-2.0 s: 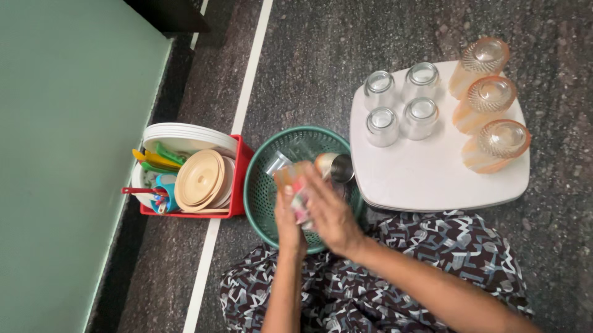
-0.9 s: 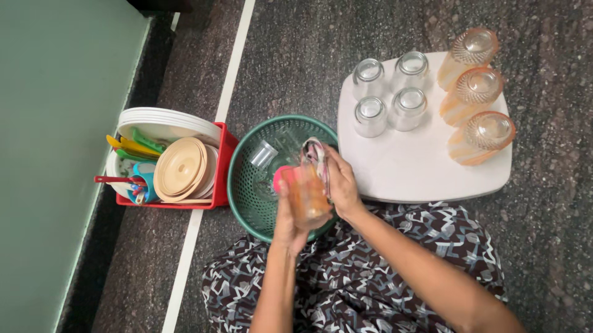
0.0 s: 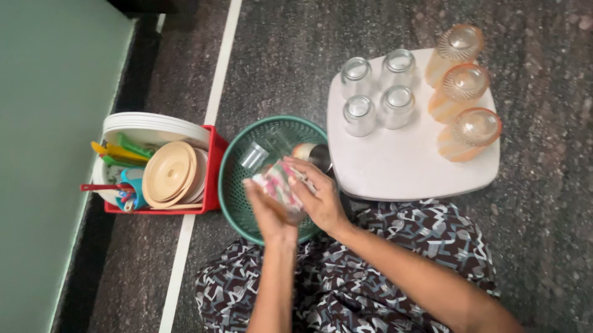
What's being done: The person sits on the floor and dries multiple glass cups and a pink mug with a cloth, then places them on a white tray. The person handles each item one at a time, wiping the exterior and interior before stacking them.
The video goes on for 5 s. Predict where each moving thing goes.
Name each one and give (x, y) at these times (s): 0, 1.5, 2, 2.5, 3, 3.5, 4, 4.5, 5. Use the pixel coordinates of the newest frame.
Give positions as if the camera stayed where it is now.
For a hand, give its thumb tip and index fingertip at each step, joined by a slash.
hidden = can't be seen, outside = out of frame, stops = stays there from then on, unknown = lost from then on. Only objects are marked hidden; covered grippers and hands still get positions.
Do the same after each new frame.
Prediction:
pink and white checked cloth: (281, 183) (269, 199) (267, 201) (270, 196) (270, 197) (272, 197) (278, 182) (275, 182) (301, 158)
orange ribbed glass: (280, 198) (472, 186) (475, 173) (485, 167) (483, 161) (483, 172) stops
left hand: (247, 184)/(269, 170) (485, 204)/(488, 152) (507, 191)/(483, 142) (524, 182)/(488, 136) (517, 175)/(486, 132) (505, 129)/(456, 94) (501, 131)/(452, 71) (499, 128)/(454, 75) (262, 184)/(257, 178)
right hand: (295, 181)/(289, 162) (274, 208)/(273, 196) (273, 212)/(273, 195) (276, 206)/(274, 188) (275, 208)/(274, 190) (276, 208)/(275, 189) (283, 194)/(281, 177) (278, 192)/(278, 175) (301, 159)/(304, 144)

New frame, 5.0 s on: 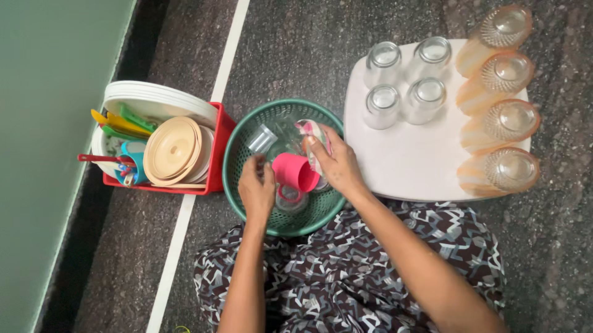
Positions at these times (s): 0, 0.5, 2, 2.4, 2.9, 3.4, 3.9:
pink and white checked cloth: (312, 139) (315, 139) (327, 131) (318, 127) (318, 131) (320, 152) (310, 163)
pink plastic mug: (295, 172) (296, 171) (261, 199) stops
tall clear glass mug with handle: (287, 132) (287, 132) (287, 132) (290, 136) (263, 137) (281, 150) (273, 159)
left hand: (268, 163)/(263, 156) (303, 185)/(292, 176) (283, 138)/(266, 121) (293, 130)/(279, 135) (259, 150)/(250, 153) (258, 167)/(253, 168) (427, 113)/(438, 78)
right hand: (313, 140)/(316, 125) (313, 139)/(316, 126) (321, 132)/(324, 116) (314, 133)/(322, 116) (314, 135)/(320, 119) (309, 152)/(299, 141) (303, 161)/(303, 171)

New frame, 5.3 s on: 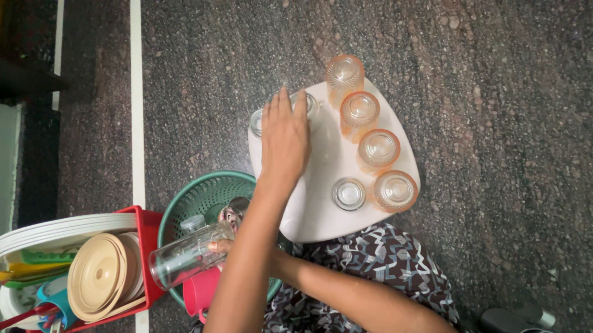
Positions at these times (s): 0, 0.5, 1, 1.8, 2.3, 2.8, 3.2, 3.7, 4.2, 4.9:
pink and white checked cloth: (232, 218) (226, 219) (227, 218) (230, 227) (230, 227) (221, 220) (227, 226) (229, 222) (217, 241) outside
tall clear glass mug with handle: (192, 254) (185, 259) (189, 254) (193, 251) (194, 251) (185, 258) (191, 254) (189, 250) (195, 273) (193, 287)
small clear glass: (276, 163) (276, 163) (293, 157) (335, 160) (338, 167) (328, 169) stops
small clear glass: (260, 125) (260, 125) (260, 125) (260, 125) (260, 125) (271, 130) (313, 132) stops
left hand: (300, 121)/(298, 91) (312, 111)/(302, 77) (307, 162)/(282, 135) (349, 171)/(328, 139) (353, 180)/(330, 147) (277, 145)/(273, 116) (313, 146)/(312, 122) (296, 175)/(283, 152) (230, 285)/(181, 258) (189, 299)/(201, 280)
right hand: (212, 250)/(213, 240) (212, 252)/(217, 244) (212, 251)/(214, 242) (212, 250)/(210, 226) (211, 250)/(215, 223) (215, 248)/(219, 234) (216, 252)/(217, 238) (217, 240)/(210, 225) (213, 272)/(200, 237) outside/(180, 326)

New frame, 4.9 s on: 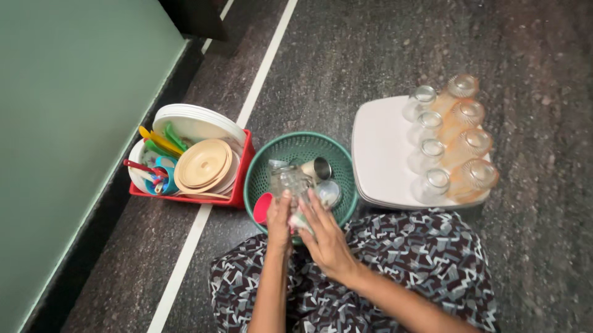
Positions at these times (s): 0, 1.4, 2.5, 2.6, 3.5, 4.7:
pink and white checked cloth: (300, 218) (327, 191) (272, 221) (275, 232) (276, 220) (274, 212)
tall clear glass mug with handle: (290, 190) (278, 219) (263, 213) (266, 217) (278, 213) (285, 212)
left hand: (284, 196)/(291, 192) (259, 209)/(279, 193) (243, 207)/(265, 191) (244, 211)/(266, 193) (242, 208)/(259, 192) (250, 206)/(266, 188)
right hand: (300, 223)/(300, 192) (323, 178)/(319, 165) (284, 236)/(274, 221) (288, 244)/(278, 228) (289, 243)/(281, 221) (303, 264)/(277, 230)

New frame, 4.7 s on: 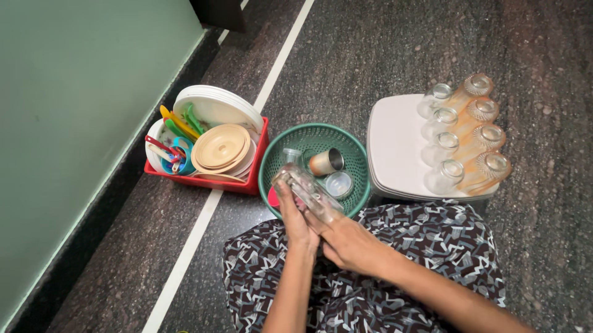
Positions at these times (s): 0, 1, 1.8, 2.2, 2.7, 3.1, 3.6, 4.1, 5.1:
pink and white checked cloth: (302, 191) (309, 197) (317, 199) (315, 208) (324, 199) (316, 194) (340, 203) (333, 180) (298, 207)
tall clear glass mug with handle: (309, 195) (321, 209) (327, 206) (327, 218) (336, 209) (325, 204) (297, 203) (312, 219) (400, 97)
left hand: (278, 185)/(291, 172) (289, 190)/(305, 176) (294, 191)/(313, 169) (308, 194)/(311, 176) (321, 197)/(317, 180) (302, 186)/(302, 174) (269, 187)/(279, 180) (301, 194)/(292, 182) (422, 97)/(396, 76)
right hand: (325, 245)/(306, 208) (333, 252)/(319, 220) (356, 239)/(332, 212) (339, 264)/(326, 225) (343, 245)/(335, 220) (327, 247)/(326, 214) (370, 226)/(366, 211) (335, 199)/(334, 181) (317, 236)/(310, 225)

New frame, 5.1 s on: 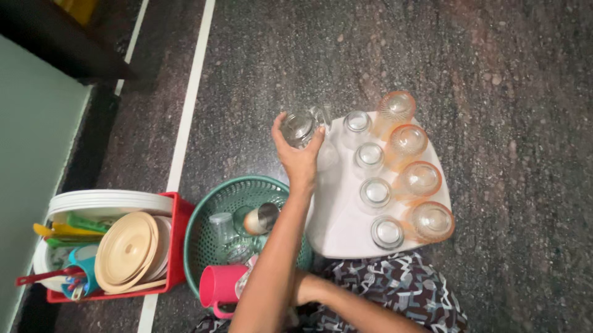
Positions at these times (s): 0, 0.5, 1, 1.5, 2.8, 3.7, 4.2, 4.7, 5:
pink and white checked cloth: (246, 277) (250, 274) (258, 245) (260, 255) (282, 253) (269, 245) (259, 250) (303, 234) (270, 248)
tall clear glass mug with handle: (302, 131) (317, 137) (315, 144) stops
round clear glass cup: (240, 252) (240, 252) (240, 252) (246, 250) (280, 250) (266, 237) (256, 249) (258, 257) (277, 270)
left hand: (323, 129)/(285, 113) (342, 144)/(295, 114) (211, 233)/(202, 226) (244, 261)/(236, 259) (296, 278)/(294, 263) (241, 241)/(264, 229) (227, 249)/(249, 236) (227, 252)/(253, 238) (257, 256)/(272, 248)
right hand: (275, 304)/(266, 291) (281, 310)/(274, 298) (255, 254)/(257, 237) (265, 276)/(271, 264) (293, 226)/(273, 233) (266, 285)/(265, 261) (260, 288)/(263, 260) (316, 203)/(294, 204) (266, 249)/(267, 228)

